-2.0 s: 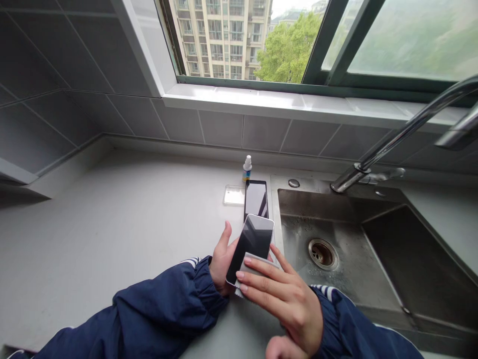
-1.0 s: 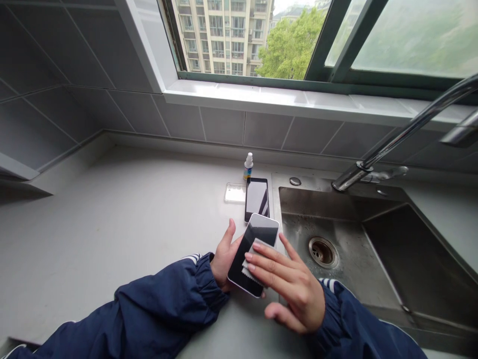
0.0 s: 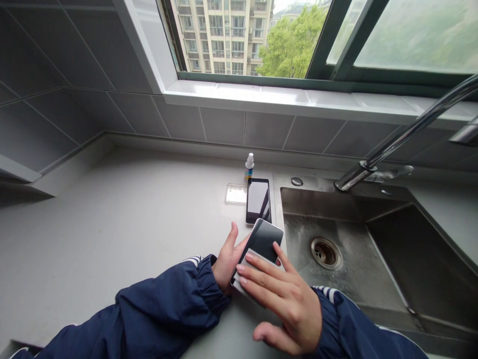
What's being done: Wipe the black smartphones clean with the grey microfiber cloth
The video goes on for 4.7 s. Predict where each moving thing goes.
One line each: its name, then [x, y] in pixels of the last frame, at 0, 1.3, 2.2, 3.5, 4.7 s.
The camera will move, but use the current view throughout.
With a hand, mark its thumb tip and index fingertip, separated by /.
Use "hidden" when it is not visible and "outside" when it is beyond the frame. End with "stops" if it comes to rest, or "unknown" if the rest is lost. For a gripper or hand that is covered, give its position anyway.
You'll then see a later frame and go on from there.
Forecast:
black smartphone with light purple rim: [257, 259] [260, 272] [260, 269] [258, 262] [260, 258]
grey microfiber cloth: [249, 272] [271, 245] [264, 254] [246, 278] [251, 275]
left hand: [238, 223]/[273, 232] [241, 226]/[276, 232] [240, 224]/[275, 234] [238, 224]/[269, 231] [252, 232]/[277, 252]
right hand: [255, 335]/[243, 276] [271, 271]/[265, 237] [264, 292]/[255, 249] [250, 358]/[236, 287] [254, 343]/[241, 285]

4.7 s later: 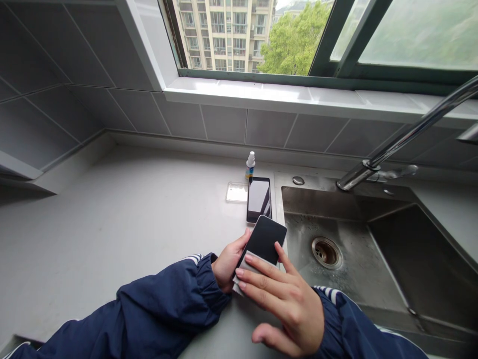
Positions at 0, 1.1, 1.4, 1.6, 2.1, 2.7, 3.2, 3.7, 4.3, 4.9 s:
black smartphone with light purple rim: [260, 257] [261, 261] [261, 269] [261, 268] [256, 256] [257, 258] [257, 264] [256, 263] [257, 259] [261, 266]
grey microfiber cloth: [251, 274] [247, 277] [271, 242] [271, 241] [248, 274] [261, 259] [273, 247] [276, 241] [256, 263] [260, 260]
left hand: [252, 230]/[277, 251] [248, 226]/[277, 240] [250, 229]/[282, 243] [248, 227]/[280, 238] [240, 222]/[272, 230] [241, 222]/[273, 229] [244, 224]/[278, 236] [242, 224]/[276, 234] [242, 223]/[273, 230] [244, 226]/[278, 234]
right hand: [254, 342]/[241, 283] [248, 349]/[237, 286] [269, 272]/[264, 238] [266, 274]/[265, 236] [255, 351]/[240, 286] [264, 303]/[255, 264] [276, 271]/[265, 246] [274, 270]/[265, 243] [259, 313]/[250, 267] [258, 302]/[251, 257]

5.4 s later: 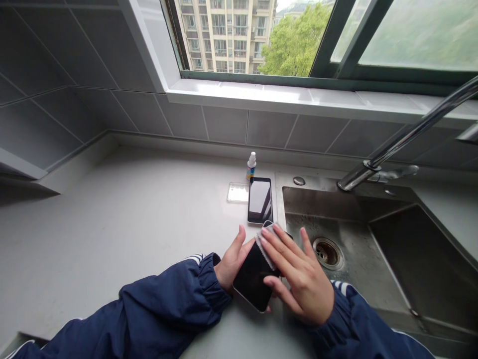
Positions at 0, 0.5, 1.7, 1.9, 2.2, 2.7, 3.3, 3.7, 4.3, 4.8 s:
black smartphone with light purple rim: [262, 267] [262, 272] [264, 272] [263, 269] [263, 266] [260, 264] [257, 255] [257, 259] [257, 257] [265, 268]
grey microfiber cloth: [270, 247] [273, 242] [267, 245] [274, 237] [258, 258] [267, 245] [257, 264] [277, 236] [244, 275] [271, 243]
left hand: [243, 225]/[279, 232] [246, 227]/[280, 234] [248, 228]/[282, 236] [246, 227]/[281, 235] [244, 226]/[280, 239] [242, 223]/[278, 233] [239, 221]/[275, 230] [238, 222]/[275, 233] [237, 220]/[274, 231] [260, 244]/[283, 239]
right hand: [264, 279]/[260, 243] [262, 279]/[262, 240] [263, 276]/[260, 242] [266, 271]/[262, 239] [256, 293]/[249, 255] [261, 285]/[258, 245] [264, 314]/[251, 269] [280, 262]/[272, 234] [243, 338]/[234, 285] [267, 275]/[263, 241]

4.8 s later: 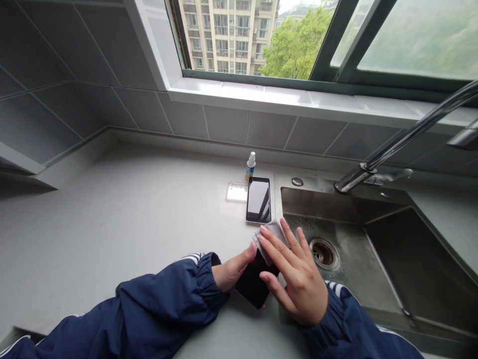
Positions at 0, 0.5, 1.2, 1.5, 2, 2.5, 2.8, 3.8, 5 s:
black smartphone with light purple rim: [262, 265] [268, 265] [267, 263] [266, 262] [262, 259] [255, 247] [253, 243] [247, 236] [245, 235]
grey microfiber cloth: [269, 241] [266, 251] [282, 238] [283, 238] [290, 235] [271, 234] [264, 244] [260, 249] [284, 245]
left hand: [258, 242]/[281, 238] [272, 296]/[291, 259] unknown
right hand: [264, 273]/[261, 239] [272, 280]/[260, 253] [288, 261]/[280, 226] [297, 253]/[283, 226] [310, 251]/[290, 224] [279, 269]/[273, 230] [272, 291]/[264, 244] [270, 274]/[258, 256] [290, 246]/[280, 232]

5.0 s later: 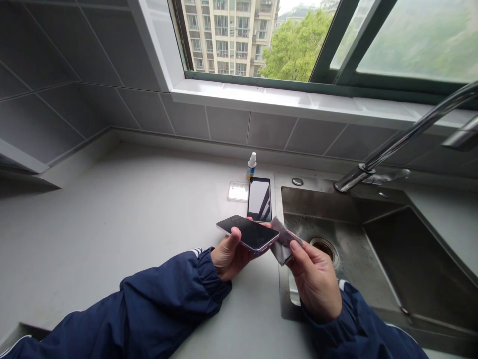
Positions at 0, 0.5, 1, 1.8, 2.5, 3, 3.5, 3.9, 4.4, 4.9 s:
black smartphone with light purple rim: [247, 232] [246, 232] [239, 231] [246, 234] [246, 236] [248, 240] [251, 241] [253, 244] [252, 244] [244, 232]
grey microfiber cloth: [285, 242] [281, 243] [269, 238] [271, 240] [269, 239] [272, 249] [272, 247] [271, 249] [271, 250] [260, 263]
left hand: [237, 229]/[258, 221] [237, 226]/[255, 220] [237, 226]/[252, 220] [230, 225]/[257, 222] [229, 225]/[259, 224] [223, 222]/[263, 229] [222, 223]/[265, 230] [226, 226]/[267, 233] [228, 227]/[264, 232] [242, 248]/[258, 224]
right hand: [290, 244]/[281, 230] [283, 258]/[279, 233] [260, 278]/[268, 243] [271, 272]/[279, 239] [273, 277]/[276, 245] [282, 290]/[280, 248] [281, 288]/[278, 248] [289, 289]/[278, 247] [286, 290]/[276, 249] [262, 318]/[255, 262]

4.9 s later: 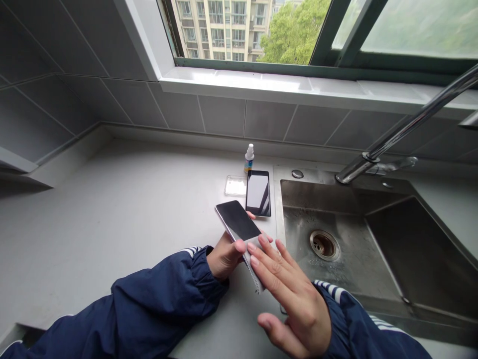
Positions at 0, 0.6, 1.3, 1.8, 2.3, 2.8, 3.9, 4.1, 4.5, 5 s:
black smartphone with light purple rim: [241, 227] [267, 277] [255, 236] [219, 185] [234, 187] [233, 191] stops
grey microfiber cloth: [258, 259] [270, 241] [295, 225] [289, 234] [289, 239] [291, 242] hidden hidden [284, 228] [290, 269]
black smartphone with square corners: [258, 192] [258, 192] [258, 192] [258, 192] [258, 192] [258, 192] hidden hidden [264, 203] [256, 239]
left hand: [239, 245]/[256, 219] [272, 316]/[289, 264] [243, 222]/[275, 223] [221, 176]/[223, 184] [234, 187]/[229, 184] [226, 180]/[220, 177] [242, 213]/[238, 228] [244, 215]/[243, 226] [244, 216]/[247, 216] [237, 204]/[272, 211]
right hand: [261, 316]/[254, 259] [274, 325]/[272, 240] [303, 225]/[300, 217] [296, 230]/[289, 221] [293, 232]/[283, 224] [293, 227]/[282, 218] unknown

